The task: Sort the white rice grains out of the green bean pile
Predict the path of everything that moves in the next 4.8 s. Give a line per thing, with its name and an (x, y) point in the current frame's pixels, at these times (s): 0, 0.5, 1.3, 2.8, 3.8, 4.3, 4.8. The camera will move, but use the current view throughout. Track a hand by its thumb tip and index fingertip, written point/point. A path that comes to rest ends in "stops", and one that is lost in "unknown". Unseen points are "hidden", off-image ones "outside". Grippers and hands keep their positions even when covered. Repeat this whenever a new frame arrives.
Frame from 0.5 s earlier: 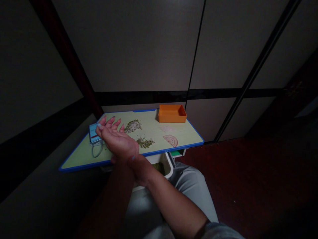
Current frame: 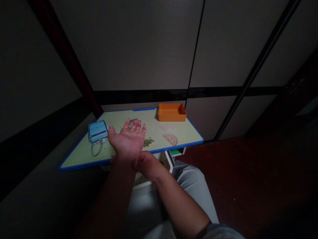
left hand: (109, 126)/(127, 116) (125, 120)/(118, 114) (103, 127)/(106, 124) (100, 123)/(109, 120) unknown
right hand: (127, 163)/(124, 169) (140, 142)/(125, 149) (115, 187)/(115, 179) (112, 200)/(120, 179) (117, 177)/(119, 147) (108, 190)/(111, 157) (150, 140)/(152, 129)

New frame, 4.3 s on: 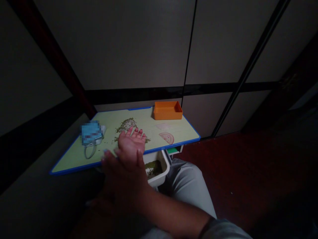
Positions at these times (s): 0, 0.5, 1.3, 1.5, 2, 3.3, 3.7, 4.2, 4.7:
left hand: (138, 127)/(137, 126) (158, 138)/(157, 133) (125, 169)/(115, 157) stops
right hand: (101, 194)/(103, 159) (145, 140)/(147, 129) (168, 147)/(169, 136) stops

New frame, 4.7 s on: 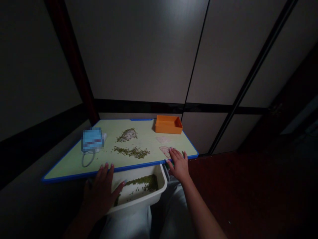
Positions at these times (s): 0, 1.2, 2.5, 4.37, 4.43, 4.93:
clear pink plastic protractor: (166, 151) (166, 151) (166, 151) (159, 147) stops
right hand: (168, 160)/(169, 150) (167, 161)/(169, 150) (173, 159)/(169, 153) (168, 136)/(166, 141) stops

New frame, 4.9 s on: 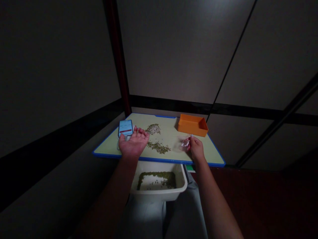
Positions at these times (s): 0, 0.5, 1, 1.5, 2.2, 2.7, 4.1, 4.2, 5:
clear pink plastic protractor: (181, 145) (180, 146) (180, 145) (180, 146) (183, 145) (182, 144) (183, 144) (183, 144) (192, 150)
right hand: (190, 136)/(187, 141) (190, 136)/(187, 141) (190, 136)/(187, 142) (189, 136)/(187, 142) (189, 136)/(187, 143) (191, 135)/(189, 143) (191, 136)/(189, 142) (191, 136)/(189, 143) (200, 146)/(199, 147)

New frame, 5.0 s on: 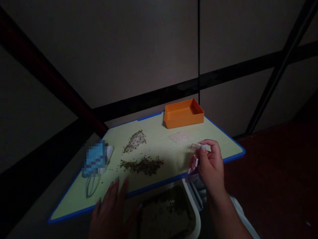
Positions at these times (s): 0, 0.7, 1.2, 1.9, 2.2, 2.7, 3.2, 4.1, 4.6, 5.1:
clear pink plastic protractor: (191, 157) (184, 157) (182, 135) (179, 162) (169, 171) (170, 161) (170, 162) (167, 160) (172, 153) (168, 159)
right hand: (200, 146)/(200, 146) (190, 152)/(184, 152) (187, 156)/(193, 134) (186, 163)/(183, 166) (176, 176)/(165, 175) (179, 167)/(170, 165) (179, 167)/(169, 165) (173, 166)/(166, 162) (176, 159)/(170, 153) (175, 164)/(170, 161)

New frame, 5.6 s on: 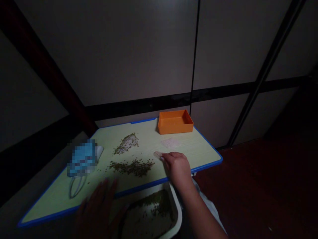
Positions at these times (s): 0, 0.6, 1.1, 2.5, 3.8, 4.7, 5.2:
clear pink plastic protractor: (160, 156) (161, 155) (162, 149) (162, 154) (164, 155) stops
left hand: (120, 207)/(115, 183) (120, 204)/(117, 183) (120, 204)/(118, 182) (123, 203)/(117, 181) (121, 209)/(113, 185) (127, 206)/(119, 187) unknown
right hand: (164, 159)/(161, 156) (166, 158)/(163, 154) (165, 151)/(164, 149) (170, 149)/(169, 151) (171, 150)/(169, 152) (172, 148)/(171, 150) (171, 148)/(171, 150)

